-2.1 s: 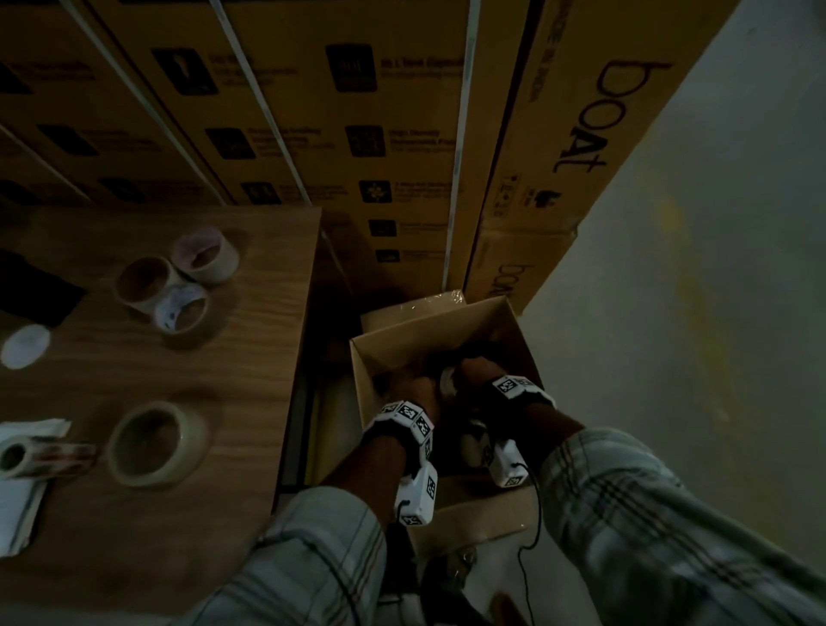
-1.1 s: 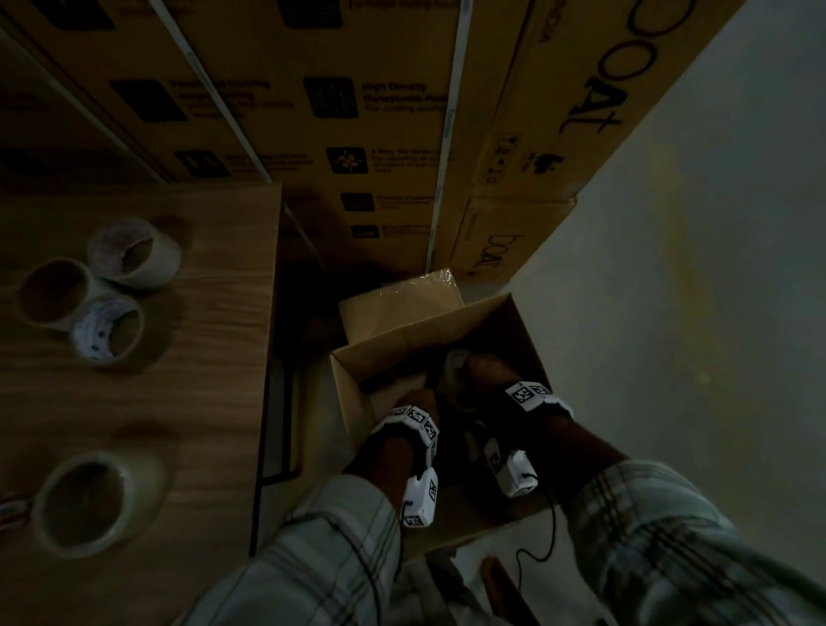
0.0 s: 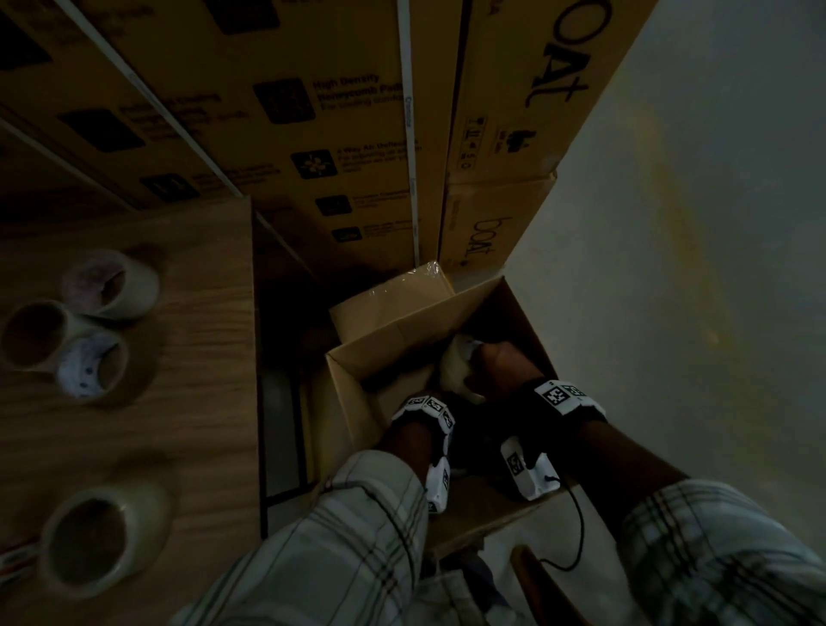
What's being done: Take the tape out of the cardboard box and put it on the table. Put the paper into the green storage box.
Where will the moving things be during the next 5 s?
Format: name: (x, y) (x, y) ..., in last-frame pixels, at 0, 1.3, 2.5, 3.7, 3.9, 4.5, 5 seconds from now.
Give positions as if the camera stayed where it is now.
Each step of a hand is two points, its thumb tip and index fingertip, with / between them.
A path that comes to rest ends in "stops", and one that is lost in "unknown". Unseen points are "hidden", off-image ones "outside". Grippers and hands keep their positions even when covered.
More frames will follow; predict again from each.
clear tape roll with brown core: hidden (227, 543) (125, 624) outside stops
large clear tape roll with white core: (461, 368) (308, 455) (186, 542) stops
left hand: (458, 406)/(448, 406) (177, 566)/(166, 550) outside outside outside outside outside
right hand: (468, 378)/(468, 348) (296, 497)/(301, 427) (177, 608)/(166, 551) outside outside outside outside

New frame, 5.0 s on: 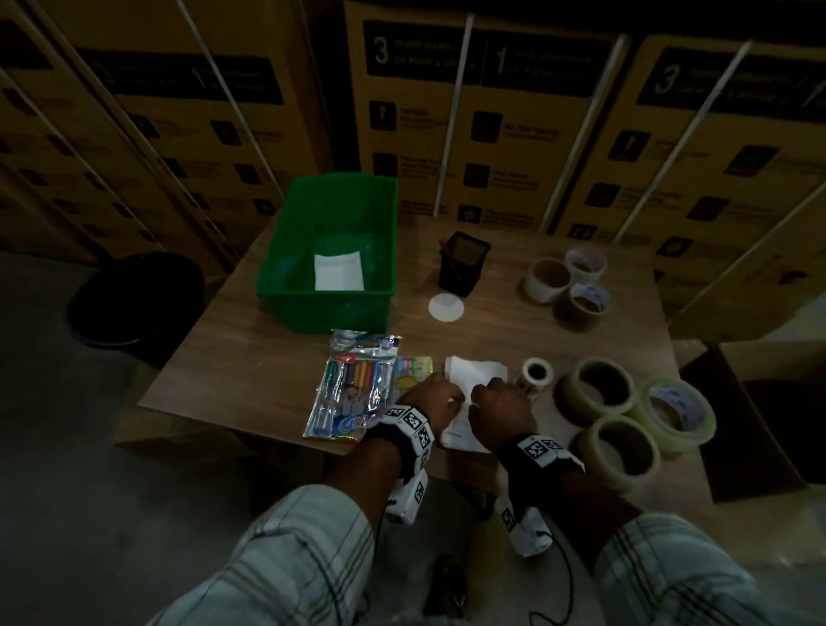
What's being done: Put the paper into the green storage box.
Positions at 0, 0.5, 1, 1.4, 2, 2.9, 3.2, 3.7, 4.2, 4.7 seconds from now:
stack of white paper: (472, 398) (472, 398) (461, 397) (462, 397) (479, 286) (326, 217) (328, 235) (335, 254) (342, 271) (342, 271)
left hand: (455, 401)/(459, 400) (446, 406)/(449, 412) (438, 405)/(441, 410) (441, 405)/(445, 409) (455, 302)/(454, 295) (310, 243)/(304, 233) (306, 241)/(306, 232) unknown
right hand: (477, 408)/(479, 402) (487, 424)/(486, 408) (475, 407)/(493, 370) (479, 399)/(491, 391) (498, 310)/(509, 285) (338, 245)/(342, 236) (335, 240)/(347, 235) unknown

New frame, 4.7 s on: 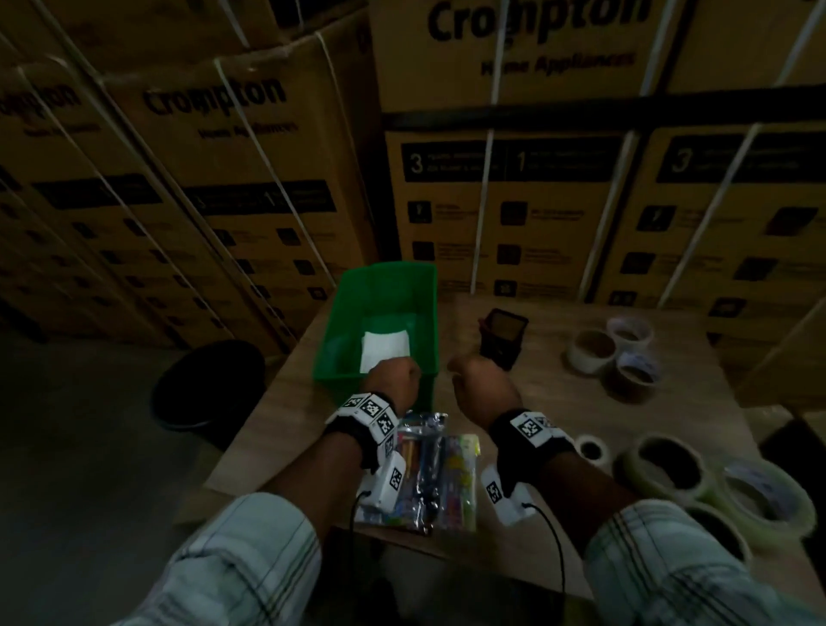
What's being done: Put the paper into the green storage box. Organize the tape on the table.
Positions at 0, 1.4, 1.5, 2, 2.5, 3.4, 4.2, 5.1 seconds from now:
narrow red and white printed roll: (591, 453) (591, 453) (588, 462) (586, 459) (657, 410) (719, 373) stops
left hand: (412, 375)/(417, 380) (559, 471)/(560, 466) (557, 467)/(559, 460) (548, 446)/(554, 439) (603, 403)/(607, 400) (673, 380)/(667, 381) (608, 378)/(602, 380) (592, 370)/(600, 351)
right hand: (460, 378)/(451, 373) (608, 478)/(604, 443) (596, 473)/(593, 433) (582, 466)/(577, 434) (651, 413)/(658, 379) (718, 376)/(718, 353) (665, 369)/(665, 367) (648, 360)/(648, 362)

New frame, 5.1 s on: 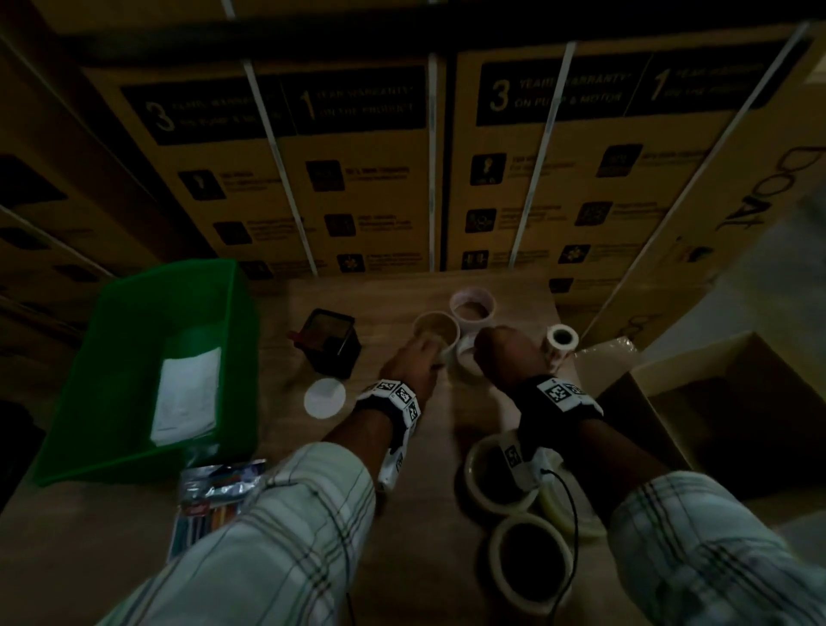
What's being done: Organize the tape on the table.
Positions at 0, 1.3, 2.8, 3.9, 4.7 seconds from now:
thin tape roll with brown core: (436, 334) (346, 468) hidden (329, 594) (329, 594)
thin tape roll with blue-printed core: (472, 354) (386, 402) hidden hidden (375, 530)
thin tape roll with pink-printed core: (472, 310) (472, 310) (471, 308) (398, 396) (385, 459)
left hand: (429, 368)/(439, 342) (336, 504)/(341, 477) (418, 393)/(423, 388) (385, 461)/(383, 454) (373, 562)/(358, 518)
right hand: (479, 353)/(482, 353) (378, 437)/(381, 417) (461, 344)/(456, 329) (398, 417)/(386, 403) (418, 506)/(397, 470)

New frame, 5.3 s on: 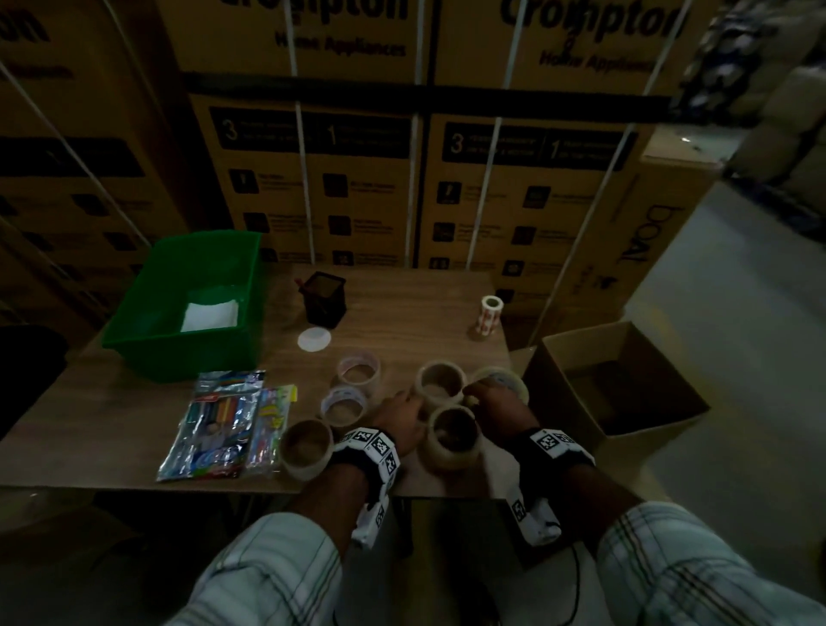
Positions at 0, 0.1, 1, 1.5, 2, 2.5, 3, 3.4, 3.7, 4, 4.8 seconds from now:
clear tape roll with brown core: (440, 385) (440, 385) (442, 377) (438, 351) (400, 287) (390, 283) (400, 291) stops
large clear tape roll with white core: (499, 386) (499, 386) (499, 389) (498, 386) (454, 324) (440, 280) (450, 292) stops
left hand: (426, 421)/(423, 402) (431, 415)/(428, 397) (442, 398)/(444, 385) (441, 364)/(435, 349) (404, 300)/(401, 287) (400, 297)/(398, 285) (398, 301)/(403, 294) (406, 296)/(412, 293) (416, 324)/(422, 320) (428, 363)/(428, 359) (432, 432)/(428, 436)
right hand: (472, 408)/(464, 392) (483, 408)/(474, 392) (495, 418)/(484, 398) (498, 411)/(487, 386) (451, 335)/(454, 323) (428, 299)/(431, 277) (439, 301)/(443, 288) (450, 312)/(444, 301) (463, 326)/(457, 324) (476, 369)/(471, 368) (463, 461)/(450, 440)

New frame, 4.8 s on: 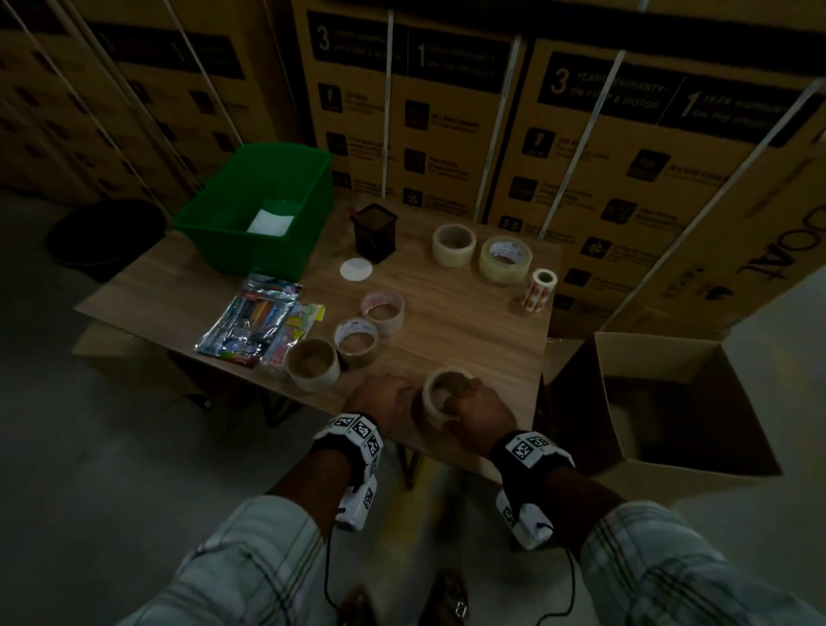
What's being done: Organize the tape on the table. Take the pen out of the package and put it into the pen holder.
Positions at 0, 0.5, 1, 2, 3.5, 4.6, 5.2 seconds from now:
clear tape roll with brown core: (448, 395) (446, 361) (472, 282) (467, 271) stops
yellow pen package: (294, 333) (294, 333) (294, 333) (294, 333) (294, 333) (297, 310) (311, 240)
left hand: (418, 387)/(419, 389) (401, 358)/(409, 359) (431, 283)/(436, 282) (435, 269)/(440, 270) (264, 334)/(275, 327) (281, 324)/(286, 307) (297, 253)/(306, 209)
right hand: (445, 425)/(442, 402) (438, 383)/(437, 364) (463, 291)/(468, 285) (473, 291)/(472, 284) (301, 328)/(299, 317) (268, 333)/(286, 304) (288, 211)/(298, 234)

